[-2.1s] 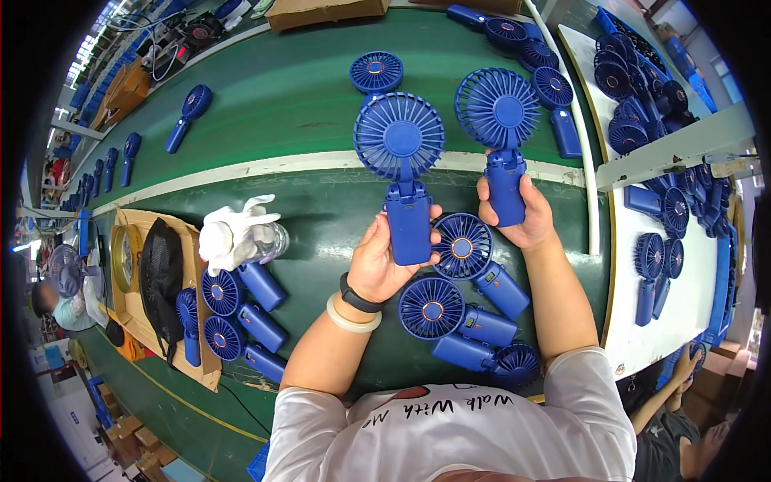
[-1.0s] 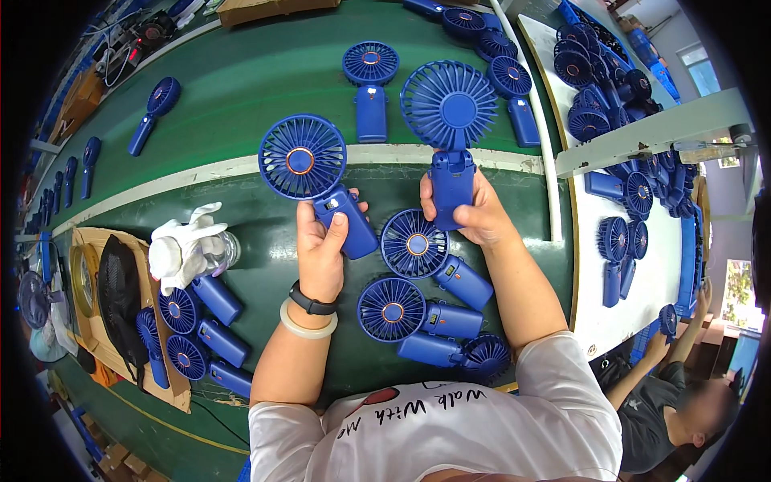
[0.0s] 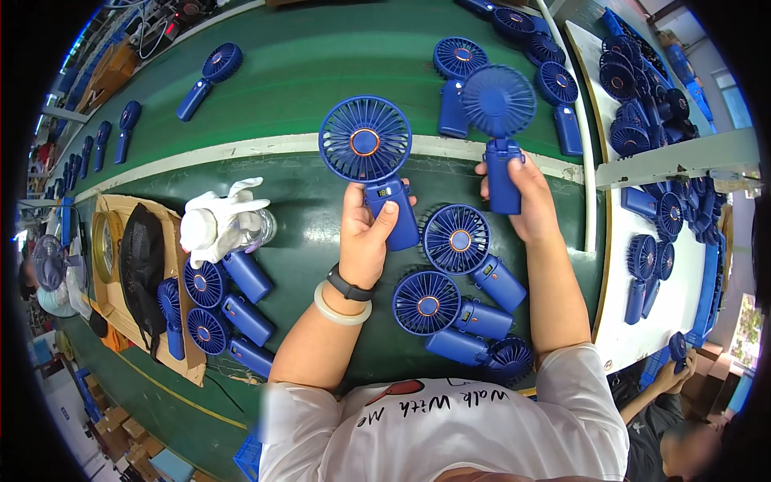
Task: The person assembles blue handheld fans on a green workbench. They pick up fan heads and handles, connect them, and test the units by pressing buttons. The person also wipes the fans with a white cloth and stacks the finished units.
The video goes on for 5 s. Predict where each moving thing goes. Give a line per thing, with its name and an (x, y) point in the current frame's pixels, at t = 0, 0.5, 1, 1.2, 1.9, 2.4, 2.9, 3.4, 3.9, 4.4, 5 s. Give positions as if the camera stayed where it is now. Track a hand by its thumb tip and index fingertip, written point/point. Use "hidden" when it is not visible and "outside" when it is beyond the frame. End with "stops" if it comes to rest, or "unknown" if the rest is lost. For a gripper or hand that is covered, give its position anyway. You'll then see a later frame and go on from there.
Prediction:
blue handheld fan: (375, 169) (397, 216) (422, 207) (418, 216) (406, 238) (402, 235) (428, 233) (428, 250) (378, 212) (375, 155) (357, 167)
blue handheld fan: (501, 133) (542, 158) stops
blue handheld fan: (457, 80) (457, 80) (457, 80) (457, 80) (457, 80) (457, 80) (457, 80) (457, 80) (457, 80) (457, 80) (509, 77)
left hand: (395, 202)/(383, 172) (395, 252)/(435, 220) (382, 220)/(367, 207) (378, 241)/(370, 227) (406, 279)/(378, 227) (357, 257)/(349, 221) (397, 245)/(389, 231) (389, 255)/(380, 243) (383, 274)/(359, 225) (330, 195)/(394, 172) (376, 198)/(373, 171)
right hand: (512, 162)/(492, 143) (379, 170)/(365, 99) (338, 276)/(307, 252) (344, 287)/(318, 266) (435, 164)/(388, 132) (413, 153)/(382, 135) (339, 293)/(316, 266) (336, 300)/(307, 264) (357, 171)/(395, 120) (550, 162)/(547, 144) (498, 100)/(531, 87)

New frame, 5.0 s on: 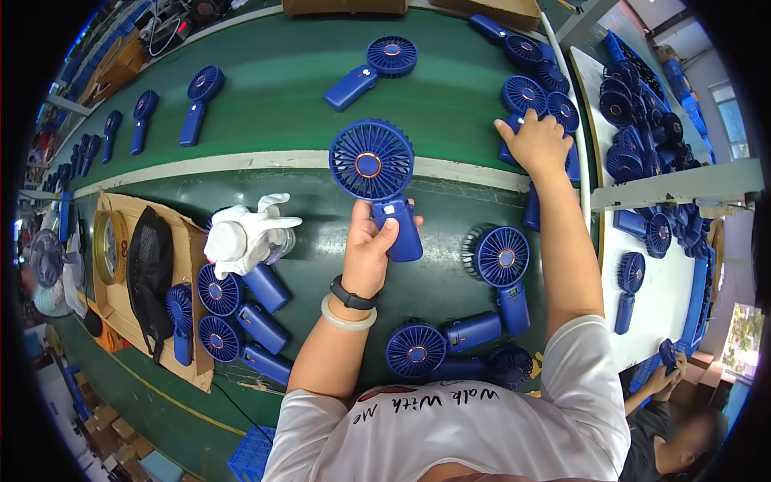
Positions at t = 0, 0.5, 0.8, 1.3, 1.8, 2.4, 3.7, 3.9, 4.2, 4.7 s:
blue handheld fan: (379, 187) (377, 185) (381, 188) (384, 189) (343, 193) (353, 193) (348, 196) (349, 195) (351, 194) (358, 195)
blue handheld fan: (532, 202) (532, 202) (532, 202) (532, 202) (532, 202) (532, 202) (501, 191) (487, 188) (489, 188) (494, 186)
blue handheld fan: (519, 108) (479, 118) (484, 133) (481, 138) (460, 161) (462, 157) (388, 170) (389, 170) (391, 170) (400, 173)
left hand: (397, 217)/(392, 191) (397, 216)/(388, 187) (399, 220)/(392, 189) (402, 224)/(396, 192) (403, 243)/(393, 217) (408, 252)/(401, 184) (392, 252)/(391, 188) (392, 250)/(393, 190) (395, 250)/(393, 188) (404, 252)/(408, 198)
right hand: (505, 127)/(536, 115) (496, 141)/(477, 125) (523, 172)/(465, 145) (516, 164)/(462, 161) (456, 195)/(457, 156) (457, 193)/(454, 165) (518, 216)/(487, 196) (483, 218)/(475, 199) (481, 227)/(478, 197) (481, 224)/(480, 189)

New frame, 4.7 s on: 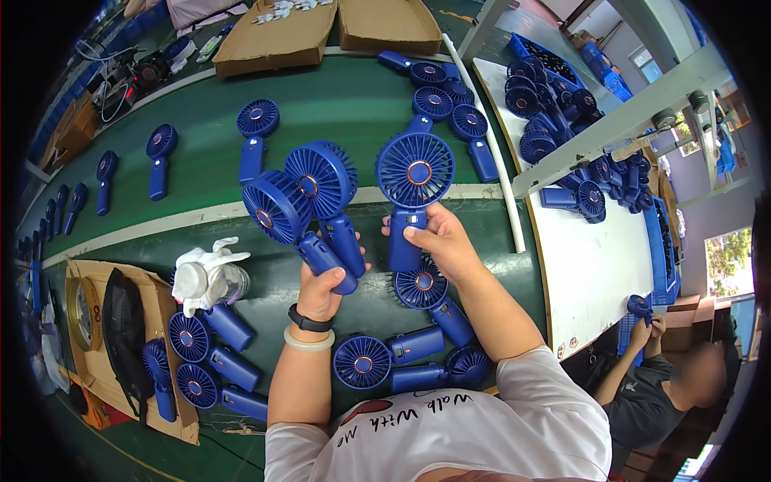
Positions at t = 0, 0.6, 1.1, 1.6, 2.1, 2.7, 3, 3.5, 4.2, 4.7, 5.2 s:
blue handheld fan: (295, 229) (334, 258) (537, 309) (563, 305) (614, 250) hidden hidden hidden hidden hidden hidden
blue handheld fan: (412, 198) (459, 220) (508, 280) (523, 294) (594, 241) hidden hidden hidden hidden hidden hidden
blue handheld fan: (329, 205) (394, 247) (514, 287) (537, 296) (602, 245) hidden hidden hidden hidden hidden hidden
blue handheld fan: (434, 296) (434, 296) (434, 296) (434, 296) (434, 296) (418, 286) (431, 253) (427, 268) stops
blue handheld fan: (387, 354) (387, 354) (387, 354) (378, 351) (360, 294) (372, 277) (361, 273) (360, 284) (359, 290) (365, 290) (337, 284)
blue handheld fan: (447, 371) (447, 371) (447, 371) (447, 371) (447, 371) (447, 371) (447, 371) (447, 371) (459, 305) (467, 298) (428, 255)
left hand: (343, 270)/(340, 225) (387, 335)/(386, 253) (476, 383)/(497, 326) (361, 385)/(371, 342) (377, 334)/(352, 297) (351, 306)/(384, 293) (365, 316)/(372, 279) (374, 316)/(358, 286) (378, 320)/(364, 291) (379, 320)/(364, 288) (356, 310)/(343, 284)
right hand: (404, 231)/(399, 202) (446, 258)/(434, 227) (552, 338)/(476, 276) (575, 311)/(513, 291) (617, 251)/(604, 244) (438, 320)/(439, 278) (455, 269)/(433, 251) (459, 316)/(453, 292) (469, 339)/(462, 338) (478, 326)/(488, 296) (437, 290)/(421, 272)

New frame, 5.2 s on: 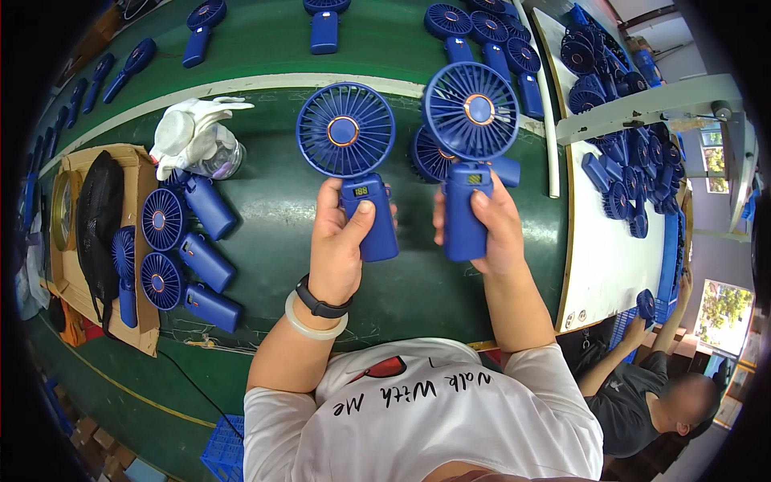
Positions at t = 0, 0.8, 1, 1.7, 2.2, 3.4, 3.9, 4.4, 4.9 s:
blue handheld fan: (434, 157) (434, 157) (434, 157) (434, 157) (461, 152) (469, 140) (467, 134) (449, 133) (468, 148)
blue handheld fan: (353, 166) (335, 164) (336, 169) (362, 170) (353, 174) (336, 171) (379, 156) (330, 165) (343, 178)
blue handheld fan: (470, 154) (444, 157) (444, 158) (421, 159) (403, 163) (375, 161) (406, 157) (367, 161) (383, 165)
left hand: (370, 201)/(359, 170) (394, 231)/(386, 205) (395, 237)/(386, 208) (400, 235)/(397, 174) (376, 248)/(390, 172) (339, 220)/(369, 186) (341, 219)/(379, 178) (322, 218)/(356, 180) (350, 247)/(376, 193)
right hand: (474, 195)/(457, 172) (436, 191)/(427, 168) (436, 192)/(429, 166) (412, 215)/(418, 171) (473, 195)/(486, 156) (470, 170)/(451, 151) (466, 161)/(449, 148) (480, 148)/(433, 154) (498, 167)/(452, 170)

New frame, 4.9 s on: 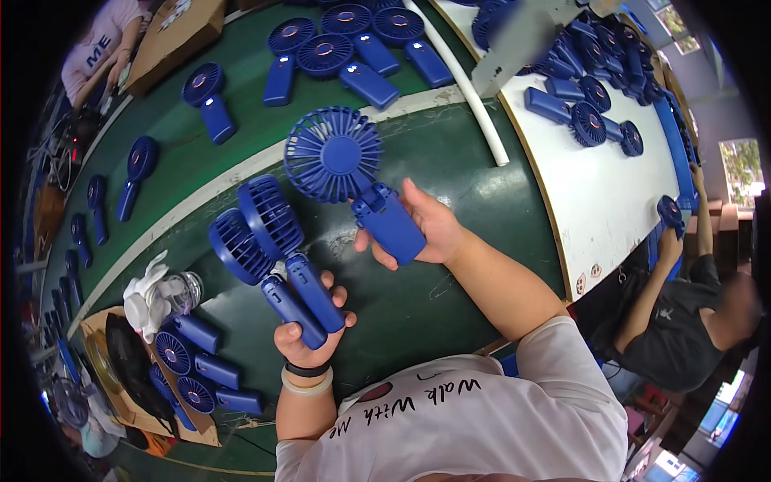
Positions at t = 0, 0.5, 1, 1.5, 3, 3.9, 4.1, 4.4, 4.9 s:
blue handheld fan: (357, 183) (359, 179) (356, 174) (362, 192) (349, 139) (590, 177) hidden hidden hidden
blue handheld fan: (264, 275) (269, 271) (271, 273) (272, 272) (263, 261) (590, 212) (609, 161) hidden hidden
blue handheld fan: (288, 247) (297, 246) (300, 247) (300, 245) (284, 210) (619, 193) hidden hidden hidden
blue handheld fan: (136, 172) (136, 172) (136, 172) (136, 172) (136, 172) (136, 172) (143, 114) (234, 187) (249, 225)
left hand: (296, 331)/(301, 267) (302, 328)/(308, 263) (303, 327)/(312, 263) (312, 328)/(309, 261) (348, 302)/(312, 222) (196, 148)/(177, 132) (207, 137)/(188, 135) (265, 242)/(292, 209) (305, 265)/(288, 227)
right hand: (410, 174)/(358, 209) (411, 175)/(362, 205) (413, 174)/(363, 201) (381, 211)/(366, 191) (365, 183)/(357, 137) (619, 200)/(600, 187) (630, 153)/(617, 147) (587, 150)/(601, 141) (357, 97)/(364, 62)

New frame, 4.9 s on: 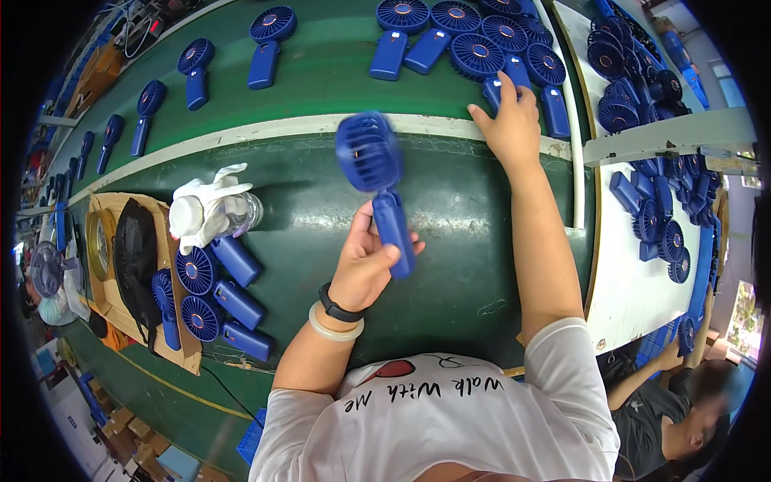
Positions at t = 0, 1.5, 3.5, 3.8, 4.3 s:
blue handheld fan: (378, 187) (366, 190) (337, 194) (346, 195) (328, 199)
blue handheld fan: (485, 70) (474, 148) (371, 168) (382, 169) (364, 169)
blue handheld fan: (269, 42) (269, 42) (269, 42) (383, 10) (424, 84)
left hand: (396, 243)/(386, 198) (397, 240)/(370, 200) (387, 257)/(377, 208) (399, 261)/(386, 210) (388, 261)/(372, 209)
right hand: (485, 109)/(506, 82) (507, 173)/(458, 171) (425, 137)/(432, 119) (377, 63)/(398, 29) (446, 170)/(418, 130)

